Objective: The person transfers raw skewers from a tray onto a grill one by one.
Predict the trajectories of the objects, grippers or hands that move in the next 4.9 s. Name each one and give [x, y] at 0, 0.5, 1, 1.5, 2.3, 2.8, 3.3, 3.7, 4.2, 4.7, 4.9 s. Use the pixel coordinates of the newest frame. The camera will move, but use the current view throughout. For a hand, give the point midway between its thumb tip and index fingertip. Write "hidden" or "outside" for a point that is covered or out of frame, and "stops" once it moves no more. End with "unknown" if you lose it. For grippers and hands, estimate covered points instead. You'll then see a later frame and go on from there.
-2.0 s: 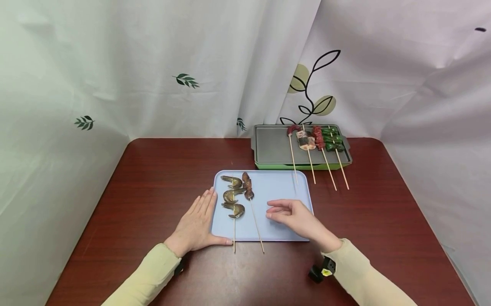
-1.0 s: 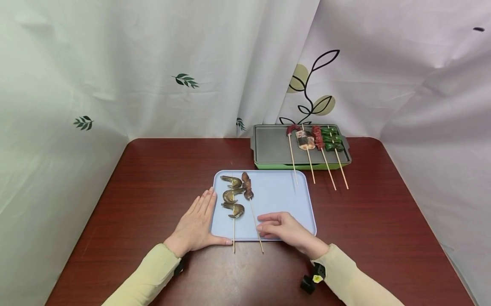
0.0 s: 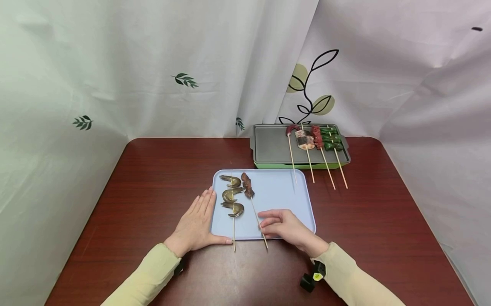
brown meat skewer: [249, 194] [250, 194] [250, 194] [252, 186] [260, 169] [273, 147] [279, 138] [280, 141] stops
right hand: [256, 226] [256, 226] [257, 226] [259, 222] [267, 207] [276, 183] [281, 166] [282, 164] [283, 166] [285, 166] [287, 163]

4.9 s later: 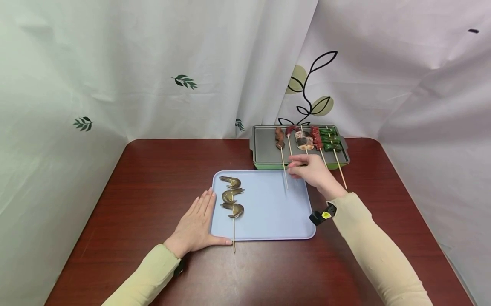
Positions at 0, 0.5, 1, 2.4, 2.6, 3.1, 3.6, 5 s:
right hand: [287, 164] [286, 162] [284, 170] [256, 212] [251, 218] [237, 227] [233, 228] [244, 227]

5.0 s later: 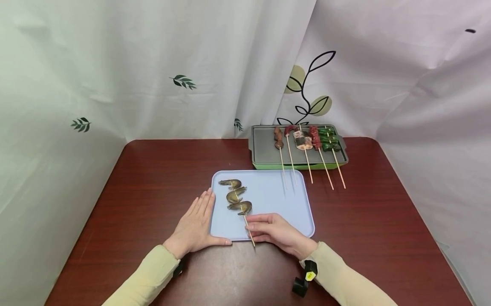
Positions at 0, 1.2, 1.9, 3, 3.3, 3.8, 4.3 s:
shrimp skewer: [240, 201] [240, 200] [239, 197] [263, 147] [265, 148] stops
right hand: [243, 227] [243, 229] [243, 226] [264, 174] stops

